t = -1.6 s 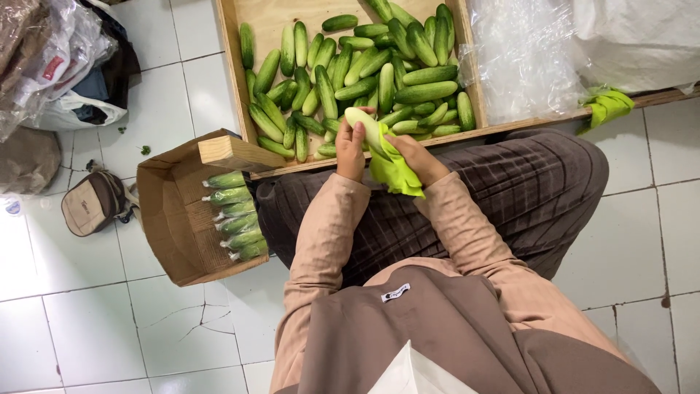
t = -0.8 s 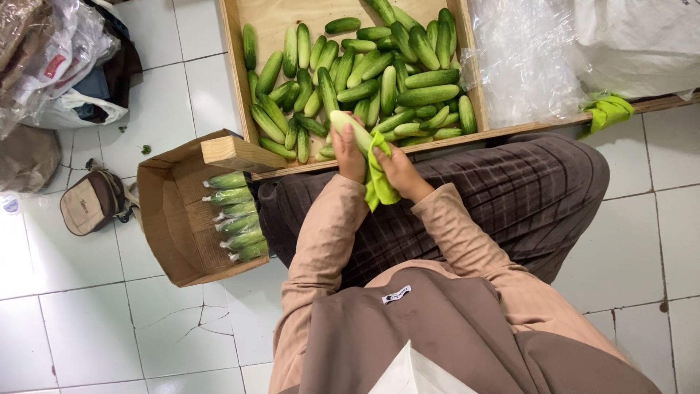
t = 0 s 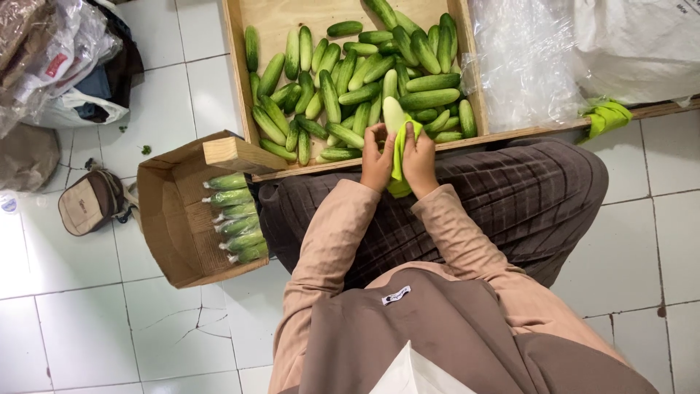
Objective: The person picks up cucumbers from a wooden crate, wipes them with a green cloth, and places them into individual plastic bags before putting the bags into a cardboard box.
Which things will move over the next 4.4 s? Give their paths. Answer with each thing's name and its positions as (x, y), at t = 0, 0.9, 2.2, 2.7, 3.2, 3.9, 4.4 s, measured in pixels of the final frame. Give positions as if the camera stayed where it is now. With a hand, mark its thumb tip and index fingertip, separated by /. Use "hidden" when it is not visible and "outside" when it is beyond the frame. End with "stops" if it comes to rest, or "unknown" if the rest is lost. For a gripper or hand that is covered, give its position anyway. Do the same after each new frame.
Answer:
pale green cucumber: (394, 120) (395, 127) (405, 126) (403, 126) (383, 140) (385, 140) (379, 144)
lime green cloth: (402, 155) (394, 139) (405, 137) (401, 144) (390, 160) (389, 162) (383, 173)
left hand: (392, 133)/(385, 123) (388, 134)/(396, 118) (406, 145)/(407, 135) (395, 137)/(395, 137) (376, 129)/(390, 123) (384, 128)/(392, 119) (371, 127)/(384, 108)
right hand: (410, 124)/(403, 136) (392, 126)/(403, 101) (416, 115)/(408, 114) (408, 125)/(405, 116) (393, 125)/(387, 147) (394, 131)/(387, 149) (378, 159)/(366, 142)

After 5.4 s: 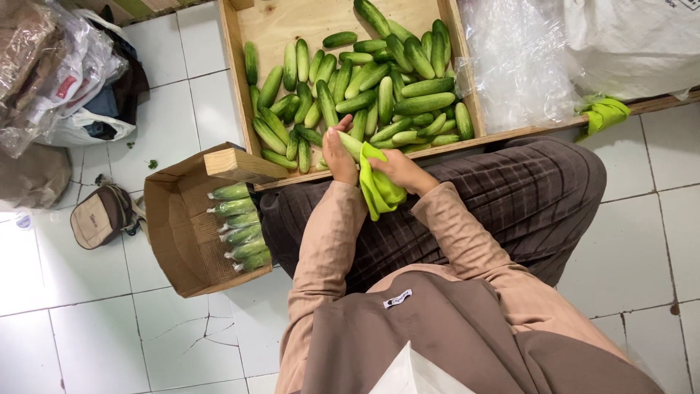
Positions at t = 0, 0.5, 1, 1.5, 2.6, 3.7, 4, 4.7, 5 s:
pale green cucumber: (360, 149) (372, 128) (375, 142) (372, 150) (369, 144) (392, 140) (392, 133) (380, 143) (320, 140)
lime green cloth: (378, 182) (396, 151) (397, 163) (385, 177) (381, 167) (395, 151) (395, 143) (383, 146) (346, 125)
left hand: (328, 129)/(343, 129) (344, 127)/(353, 113) (364, 133)/(371, 128) (358, 132)/(379, 135) (349, 129)/(375, 127) (381, 137)/(389, 130) (400, 143)/(407, 141) (408, 165)/(394, 131) (334, 156)/(328, 149)
right hand: (364, 160)/(364, 163) (413, 126)/(399, 130) (383, 159)/(387, 154) (381, 150)/(385, 169) (372, 154)/(371, 152) (389, 126)/(393, 135) (408, 114)/(395, 112) (388, 104)/(373, 108) (355, 85)/(344, 91)

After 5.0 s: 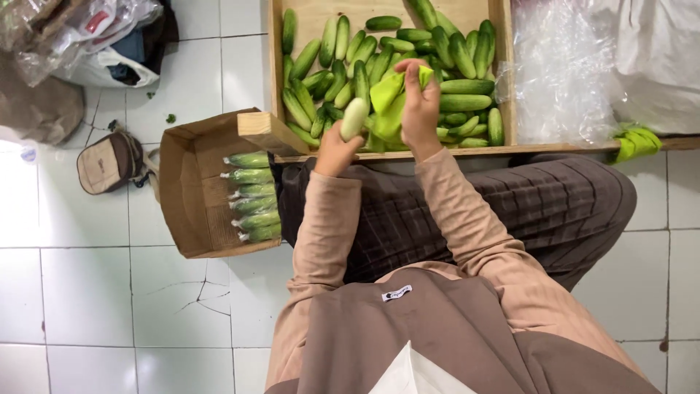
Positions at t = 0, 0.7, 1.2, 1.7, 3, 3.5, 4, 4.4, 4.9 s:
pale green cucumber: (353, 120) (266, 159) (234, 161) (283, 157) (482, 147) (530, 140) (499, 140) (446, 146) (467, 137)
lime green cloth: (392, 106) (269, 135) (263, 136) (264, 126) stops
small clear plastic bag: hidden hidden hidden hidden hidden (553, 71) (456, 121) (422, 130) (406, 126)
left hand: (364, 138)/(359, 130) (295, 155)/(279, 152) (256, 153)/(245, 153) (309, 154)/(283, 147) (491, 94)/(492, 83) (532, 93)/(535, 85) (404, 124)/(401, 117) (420, 132)/(420, 128) (409, 133)/(388, 125)
right hand: (411, 65)/(396, 71) (271, 131)/(245, 104) (230, 114)/(250, 92) (315, 139)/(304, 109) (480, 138)/(481, 141) (540, 131)/(532, 124) (469, 136)/(489, 130) (425, 156)/(435, 141) (456, 154)/(480, 115)

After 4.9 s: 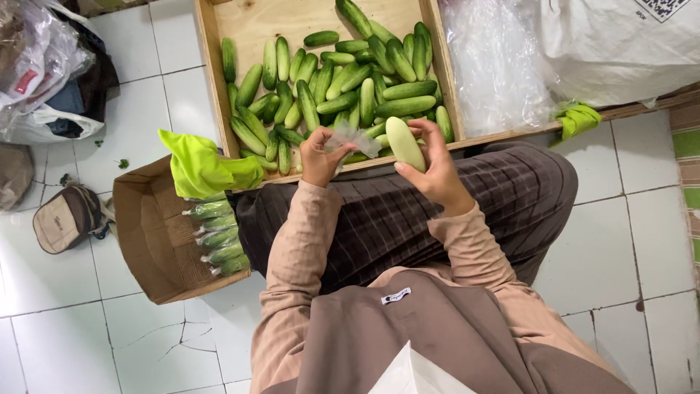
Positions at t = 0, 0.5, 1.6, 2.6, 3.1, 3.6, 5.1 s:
pale green cucumber: (406, 147) (408, 159) (375, 142) (359, 163) (363, 151) (373, 146) (367, 138)
small clear plastic bag: (352, 140) (355, 141) (367, 154) (358, 157) (363, 145) (375, 145) (369, 138)
left hand: (356, 147)/(334, 143) (353, 143)/(336, 135) (359, 152)/(368, 142) (340, 140)/(348, 155) (386, 157)/(374, 158) (391, 164)/(373, 168) (373, 154)/(363, 164)
right hand: (398, 165)/(414, 124) (403, 173)/(410, 144) (367, 143)/(375, 122) (351, 146)/(352, 148) (361, 132)/(364, 136) (362, 174)/(368, 139) (385, 140)/(382, 111)

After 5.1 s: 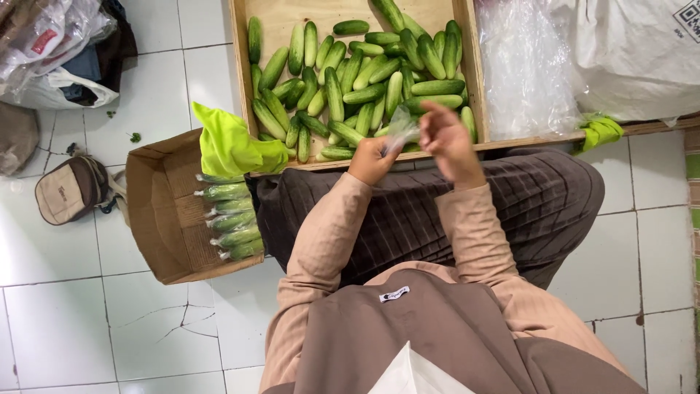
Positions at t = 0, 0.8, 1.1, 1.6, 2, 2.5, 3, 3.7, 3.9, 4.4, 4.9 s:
small clear plastic bag: (398, 131) (399, 138) (405, 136) (401, 131) (403, 131) (403, 131) (408, 132) (409, 132) (409, 132) (410, 134) (408, 148)
right hand: (423, 133)/(422, 103) (405, 150)/(414, 126) (395, 141)/(408, 141) (393, 141)/(411, 130) (392, 140)/(403, 142) (405, 135)/(411, 136) (421, 126)/(422, 128) (427, 125)/(434, 119) (428, 127)/(438, 120) (427, 130)/(438, 121) (396, 153)/(395, 129)

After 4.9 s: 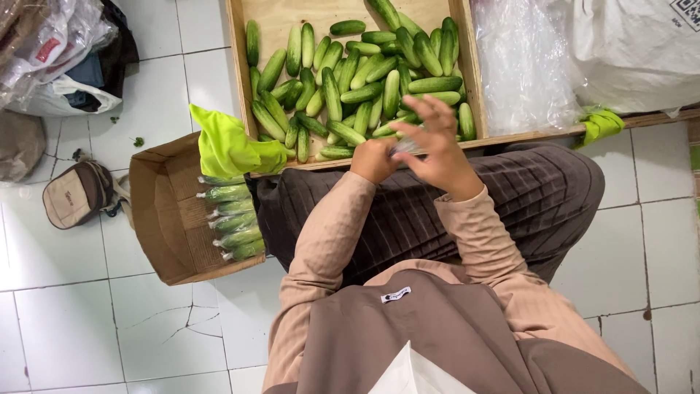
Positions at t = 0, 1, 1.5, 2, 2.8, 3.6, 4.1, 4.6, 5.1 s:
pale green cucumber: hidden hidden hidden (404, 177) (410, 126) (403, 122) (406, 136) (395, 154) (400, 151)
small clear plastic bag: (405, 147) (409, 163) (402, 140) (401, 172) (408, 126) (402, 123) (403, 136) (395, 147) (400, 146)
left hand: (406, 155)/(393, 153) (401, 161)/(402, 162) (400, 146)/(390, 148) (394, 135)/(392, 137) (396, 130)/(388, 136) (402, 135)/(396, 137) (395, 135)/(391, 138) (400, 135)/(397, 135) (409, 148)/(404, 140)
right hand: (392, 151)/(390, 127) (422, 161)/(421, 165) (404, 133)/(401, 137) (393, 141)/(383, 140) (387, 139)/(390, 147) (399, 141)/(394, 145) (398, 141)/(394, 147) (402, 136)/(406, 142) (409, 135)/(412, 139)

